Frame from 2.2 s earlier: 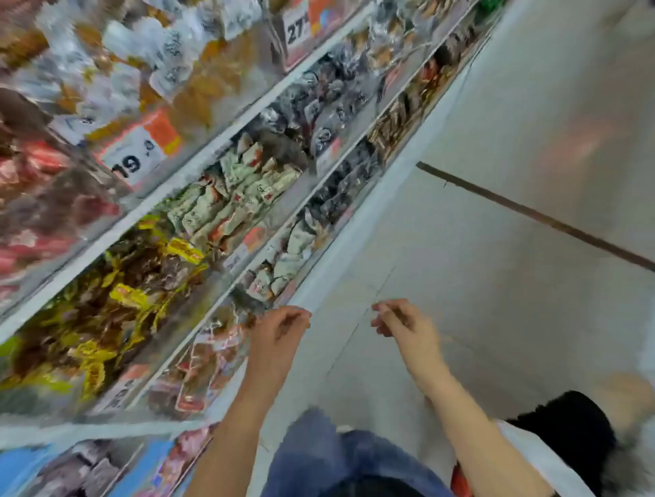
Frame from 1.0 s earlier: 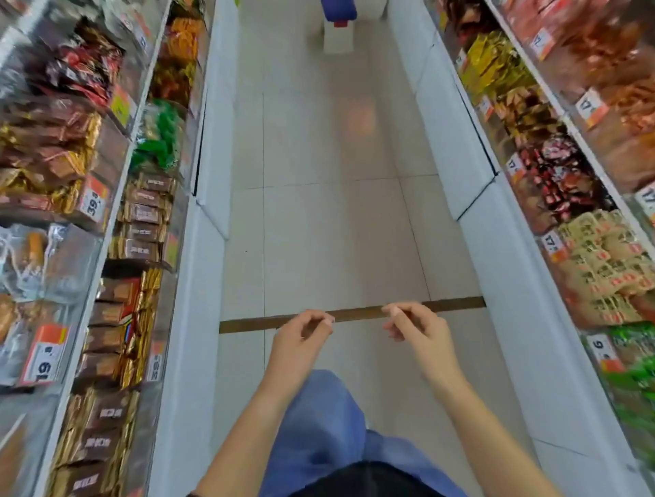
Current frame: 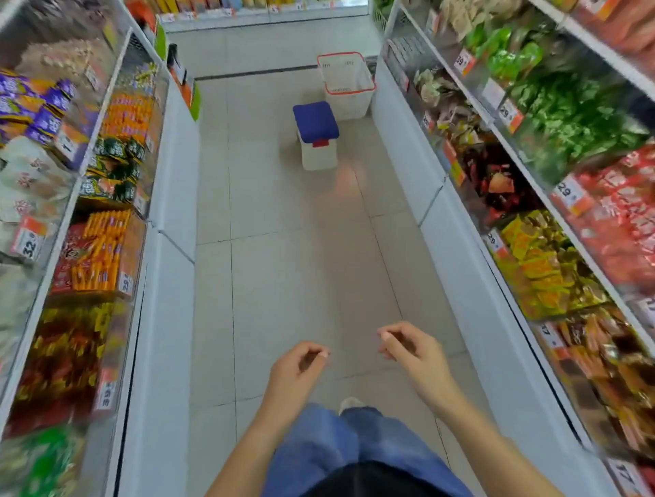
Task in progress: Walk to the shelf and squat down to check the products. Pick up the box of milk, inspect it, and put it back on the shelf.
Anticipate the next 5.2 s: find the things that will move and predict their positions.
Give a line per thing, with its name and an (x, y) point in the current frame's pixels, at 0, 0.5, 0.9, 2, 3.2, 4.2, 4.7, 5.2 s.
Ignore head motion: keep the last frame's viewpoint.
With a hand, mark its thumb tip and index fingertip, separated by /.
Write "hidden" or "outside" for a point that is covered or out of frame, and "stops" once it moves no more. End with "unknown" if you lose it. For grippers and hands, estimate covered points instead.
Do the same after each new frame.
left hand: (324, 356)/(331, 357) (294, 128)/(298, 128) (326, 55)/(328, 52) outside (391, 57)/(389, 58) (391, 54)/(389, 52) (386, 59)/(384, 55) (385, 58)/(385, 55)
right hand: (384, 337)/(376, 340) (329, 133)/(325, 132) (351, 65)/(348, 61) outside (394, 70)/(396, 65) (396, 65)/(399, 60) (390, 67)/(393, 64) (391, 65)/(392, 64)

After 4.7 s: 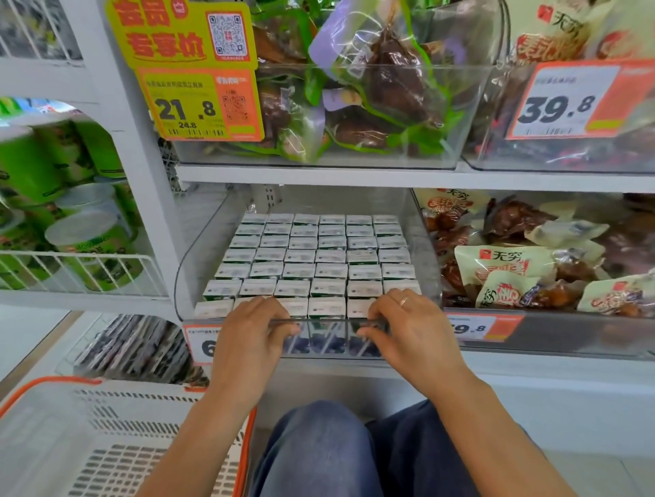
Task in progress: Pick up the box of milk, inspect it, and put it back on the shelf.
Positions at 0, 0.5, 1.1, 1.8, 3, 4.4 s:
small white and purple drink carton: (213, 308) (213, 308) (213, 308) (224, 311) (293, 263) (338, 259)
left hand: (292, 330)/(286, 329) (294, 330)/(287, 326) (287, 332)/(283, 330) (179, 294)/(175, 292) (226, 248)/(228, 233) (346, 264)/(326, 241)
right hand: (362, 335)/(378, 322) (368, 328)/(377, 323) (362, 338)/(369, 333) (200, 296)/(207, 290) (287, 232)/(281, 241) (359, 252)/(349, 236)

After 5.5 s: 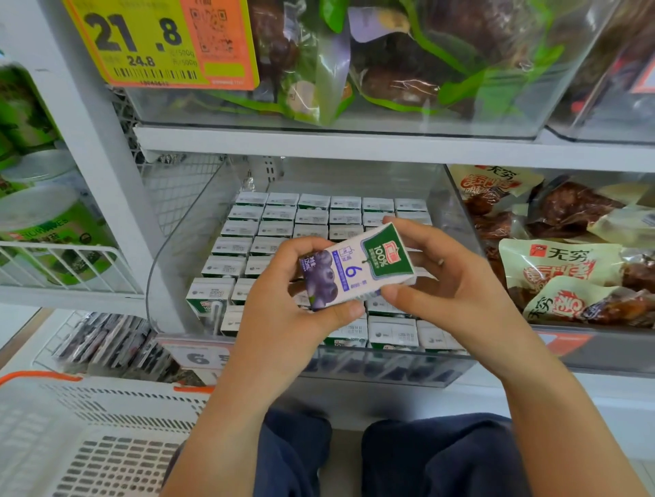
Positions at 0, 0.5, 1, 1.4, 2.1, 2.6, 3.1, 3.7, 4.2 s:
small white and purple drink carton: (357, 266) (370, 271) (361, 253) (323, 259) (357, 255) (321, 278) (172, 286) (184, 324) (193, 320)
left hand: (368, 313)/(339, 254) (371, 312)/(358, 250) (372, 292)/(328, 229) (345, 257)/(308, 229) (341, 295)/(325, 249) (263, 302)/(299, 257) (160, 313)/(165, 302) (155, 315)/(162, 297) (153, 312)/(162, 296)
right hand: (385, 289)/(382, 222) (357, 307)/(378, 228) (387, 258)/(376, 234) (371, 264)/(338, 263) (392, 278)/(376, 225) (345, 259)/(329, 265) (174, 290)/(174, 245) (195, 311)/(191, 312) (194, 295)/(190, 275)

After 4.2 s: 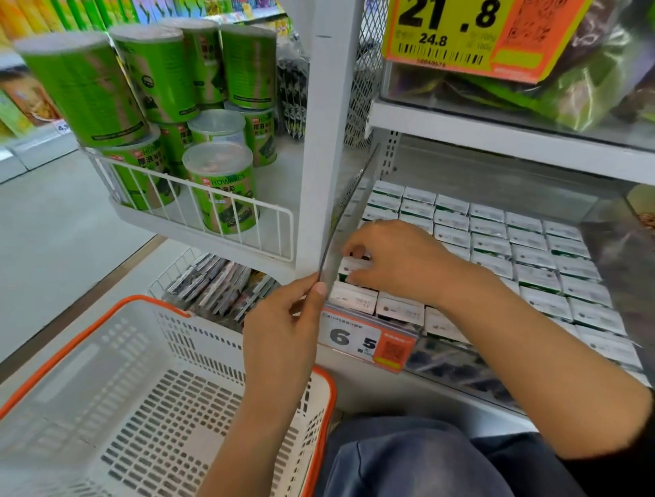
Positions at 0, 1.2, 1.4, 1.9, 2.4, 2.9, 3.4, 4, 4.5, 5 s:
small white and purple drink carton: (354, 267) (536, 309) (535, 298) (540, 284) (517, 298) (523, 288) (545, 295) (527, 291) (539, 281) (529, 285)
left hand: (323, 280)/(334, 267) (537, 290)/(501, 281) (521, 288)/(489, 281) (545, 300)/(483, 262) (531, 298)/(475, 249) (524, 312)/(505, 258) (545, 302)/(498, 238) (548, 326)/(503, 248) (529, 315)/(487, 258) (484, 314)/(480, 274)
right hand: (346, 272)/(339, 252) (601, 282)/(567, 262) (579, 312)/(562, 256) (568, 298)/(588, 238) (557, 295)/(522, 292) (576, 286)/(531, 265) (567, 317)/(557, 271) (556, 279)/(514, 287) (577, 297)/(553, 254) (549, 308)/(571, 256)

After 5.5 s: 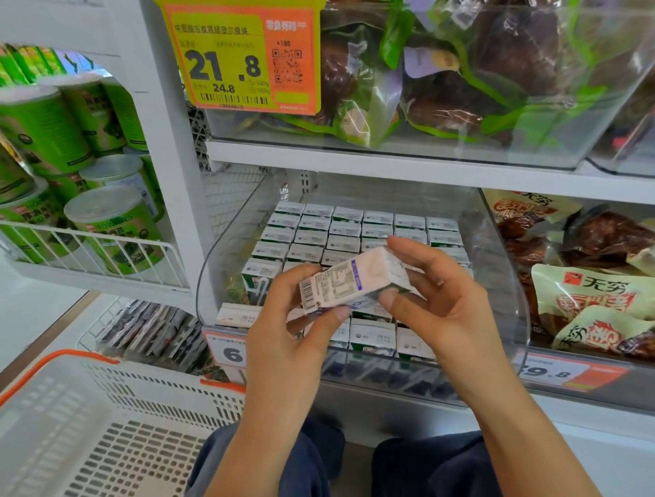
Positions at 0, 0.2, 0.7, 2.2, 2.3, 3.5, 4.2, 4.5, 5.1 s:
small white and purple drink carton: (354, 281) (340, 286) (334, 283) (248, 290) stops
small white and purple drink carton: (261, 271) (261, 271) (261, 271) (258, 266) (256, 266) (394, 288) (379, 268) (390, 281) (368, 268)
left hand: (347, 307)/(329, 272) (329, 308)/(314, 272) (248, 298)/(223, 263) (191, 296)/(206, 292) (191, 295)/(206, 294) (376, 276)/(372, 261) (384, 299)/(363, 249) (390, 310)/(372, 260) (359, 278)/(359, 261)
right hand: (375, 298)/(385, 248) (396, 269)/(373, 264) (352, 275)/(360, 243) (247, 273)/(251, 252) (245, 267)/(247, 249) (413, 249)/(406, 240) (388, 256)/(385, 234) (394, 274)/(395, 244) (389, 279)/(379, 248)

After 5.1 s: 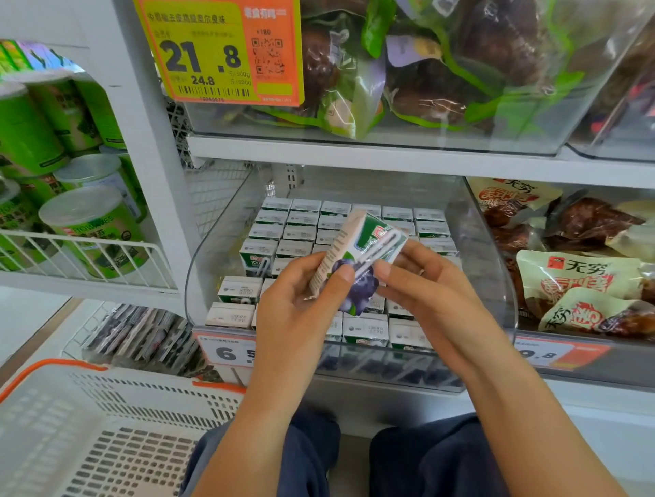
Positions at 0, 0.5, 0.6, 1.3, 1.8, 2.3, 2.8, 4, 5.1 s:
small white and purple drink carton: (358, 260) (364, 272) (363, 272) (339, 268) (359, 275) (341, 279) (370, 277) (249, 249) (255, 246)
left hand: (350, 270)/(349, 253) (343, 260)/(346, 251) (339, 261)/(339, 248) (348, 270)/(312, 233) (352, 305)/(341, 237) (314, 303)/(313, 244) (355, 313)/(347, 256) (205, 262)/(244, 222) (275, 283)/(262, 265)
right hand: (379, 270)/(368, 240) (358, 276)/(365, 261) (349, 282)/(365, 262) (362, 290)/(354, 253) (370, 311)/(379, 251) (356, 302)/(368, 244) (377, 259)/(391, 241) (332, 289)/(330, 276) (265, 240)/(262, 231)

